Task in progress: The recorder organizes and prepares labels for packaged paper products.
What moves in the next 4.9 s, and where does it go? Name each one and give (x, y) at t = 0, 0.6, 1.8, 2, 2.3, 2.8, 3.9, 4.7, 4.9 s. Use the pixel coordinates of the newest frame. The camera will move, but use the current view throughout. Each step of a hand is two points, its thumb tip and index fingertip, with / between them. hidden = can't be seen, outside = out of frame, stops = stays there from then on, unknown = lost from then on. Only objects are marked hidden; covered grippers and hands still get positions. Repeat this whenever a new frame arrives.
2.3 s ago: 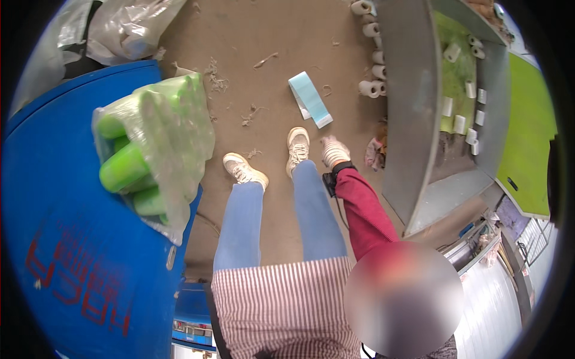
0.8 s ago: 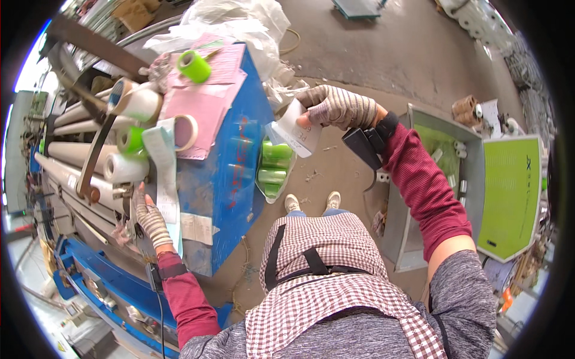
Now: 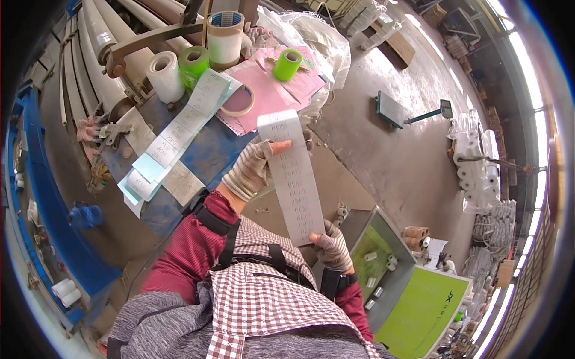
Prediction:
label strip printed 6CM 25KG: (293, 180) (277, 172) (240, 154) (246, 155) (270, 158) (309, 165) (215, 185) (215, 172) (215, 172)
left hand: (287, 143)/(301, 133) (270, 137)/(277, 121) (212, 120)/(221, 107) (230, 122)/(237, 109) (280, 150)/(286, 144) (293, 212)/(293, 200) (159, 234)/(153, 226) (158, 232)/(152, 214) (152, 225)/(147, 208)
right hand: (314, 237)/(308, 220) (307, 249)/(300, 236) (295, 242)/(293, 232) (300, 235)/(300, 226) (307, 186)/(302, 162) (346, 114)/(315, 117) (260, 98)/(272, 84) (224, 82)/(230, 82) (232, 73)/(233, 78)

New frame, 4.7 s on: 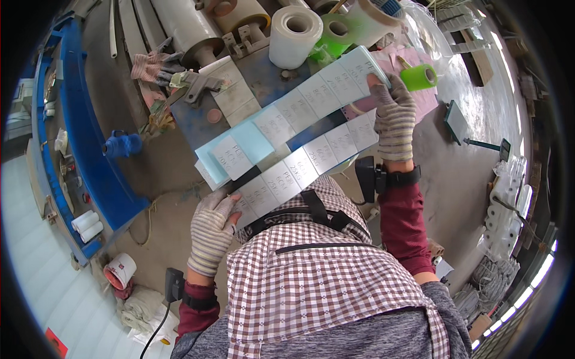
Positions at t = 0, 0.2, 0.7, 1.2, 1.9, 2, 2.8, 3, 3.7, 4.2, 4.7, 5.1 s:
label strip printed 8CM 20KG: (296, 109) (304, 111) (315, 134) (303, 145) (229, 131) (203, 129) (120, 161) (107, 157) (105, 177) (116, 192) (124, 182) (130, 183)
left hand: (238, 214)/(236, 196) (239, 214)/(239, 196) (269, 159)/(264, 127) (284, 162)/(275, 141) (216, 157)/(211, 147) (182, 158)/(180, 148) (59, 175)/(54, 163) (49, 182)/(42, 170) (66, 229)/(52, 221) (75, 245)/(65, 239) (86, 237)/(69, 226) (90, 235)/(75, 224)
right hand: (372, 79)/(371, 78) (395, 85)/(384, 82) (400, 105)/(376, 95) (377, 110)/(356, 103) (364, 137)/(346, 149) (372, 147)/(358, 155) (413, 164)/(401, 165) (399, 162)/(387, 158) (356, 167)/(349, 157) (370, 144)/(365, 139) (374, 140)/(370, 134) (375, 140)/(373, 133)

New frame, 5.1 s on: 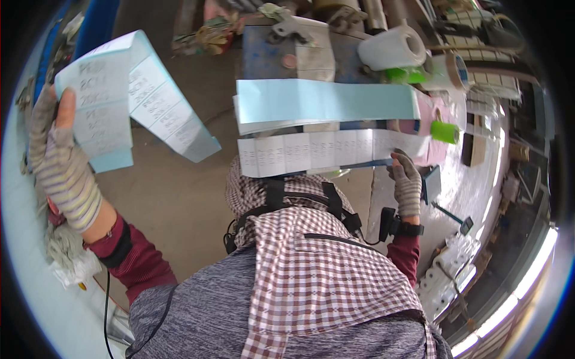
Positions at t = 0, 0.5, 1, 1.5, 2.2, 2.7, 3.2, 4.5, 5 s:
label strip printed 8CM 20KG: (135, 85) (157, 68) (396, 257) (369, 172) (392, 145) (390, 145) (370, 148) (384, 151) (410, 169)
left hand: (64, 114)/(56, 83) (46, 85)/(58, 51) outside (231, 170)/(233, 150) (248, 130)/(243, 126) (252, 131)/(256, 122) (265, 125)/(261, 116) (237, 115)/(231, 106) (400, 167)/(390, 144)
right hand: (396, 162)/(394, 155) (393, 170)/(374, 161) (453, 153)/(352, 91) (496, 178)/(496, 151) (441, 148)/(437, 142) (442, 153)/(436, 149) (441, 154)/(436, 150) (463, 179)/(472, 172) (396, 182)/(417, 179)

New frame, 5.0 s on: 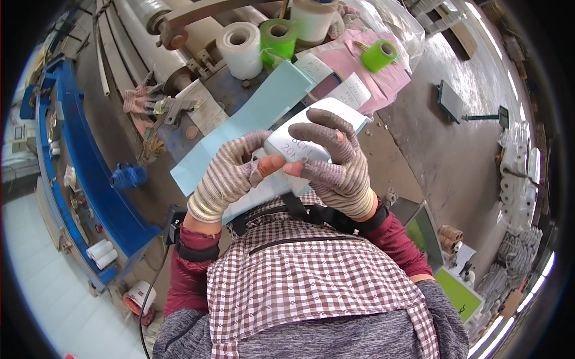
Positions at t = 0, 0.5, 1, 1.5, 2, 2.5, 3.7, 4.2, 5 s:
label strip printed 8CM 20KG: (301, 148) (270, 159) (76, 234) (107, 210) (273, 123) (298, 139) (320, 128) (301, 141) (296, 140)
left hand: (273, 161)/(275, 139) (176, 215)/(210, 166) unknown
right hand: (299, 169)/(296, 158) (325, 150)/(347, 106) (230, 213)/(183, 88) (317, 176)/(282, 141) (342, 85)/(322, 66) (332, 56)/(324, 37) (364, 102)/(350, 81) (357, 109)/(351, 99) (301, 157)/(301, 137)

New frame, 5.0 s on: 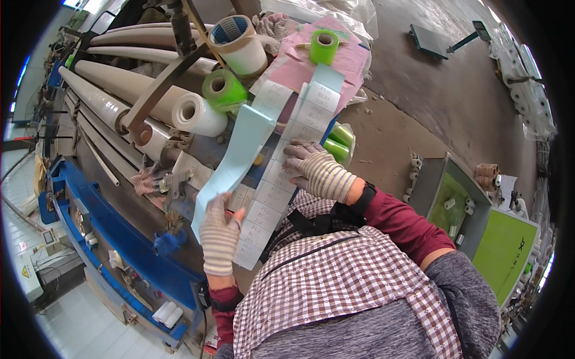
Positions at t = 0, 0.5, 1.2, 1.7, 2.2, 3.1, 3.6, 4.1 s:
label strip printed 8CM 20KG: (283, 171) (304, 166) stops
blue-backed label strip printed 6CM 20KG: (234, 166) (235, 159) (227, 150) (166, 227) (163, 260) (191, 250) (266, 223) (277, 211)
label strip printed 8CM 25KG: (272, 101) (272, 101) (268, 126) (297, 124) (317, 106) stops
left hand: (241, 208)/(230, 194) (261, 151)/(235, 112) (242, 181)/(197, 153) (131, 237)/(129, 213) (133, 237)/(133, 219) (147, 256)/(154, 262) (245, 212)/(260, 185) (257, 200)/(268, 169)
right hand: (297, 180)/(289, 163) (298, 181)/(290, 164) (279, 118)/(274, 125) (340, 78)/(329, 76) (377, 60)/(364, 61) (379, 67)/(372, 65) (373, 67)/(367, 65) (374, 65)/(367, 65)

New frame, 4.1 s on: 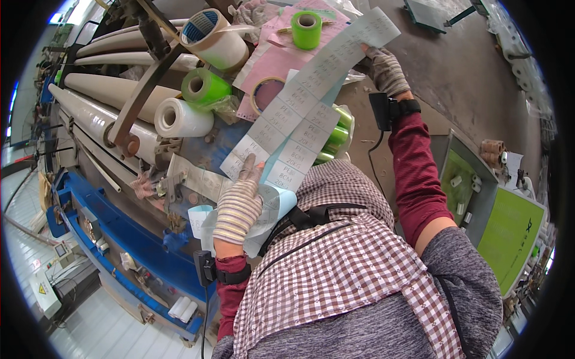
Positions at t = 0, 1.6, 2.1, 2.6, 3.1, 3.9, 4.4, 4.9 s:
blue-backed label strip printed 6CM 20KG: (265, 214) (260, 214) (268, 208) (249, 198) (233, 200) (224, 260) (195, 297) (180, 298)
label strip printed 8CM 25KG: (301, 97) (309, 87) (301, 94) (298, 97) (290, 98) (283, 171) (266, 182) (287, 170)
left hand: (251, 196)/(260, 163) (245, 196)/(257, 164) (253, 195)/(259, 169) (226, 188)/(229, 173) (210, 198)/(218, 184) (211, 266)/(218, 263) (169, 307)/(182, 287) (141, 316)/(143, 284)
right hand: (365, 43)/(358, 43) (362, 46)/(357, 42) (370, 40)/(364, 38) (368, 40)/(364, 36) (370, 36)/(363, 34) (316, 110)/(323, 120) (306, 148)/(304, 141) (249, 226)/(227, 216)

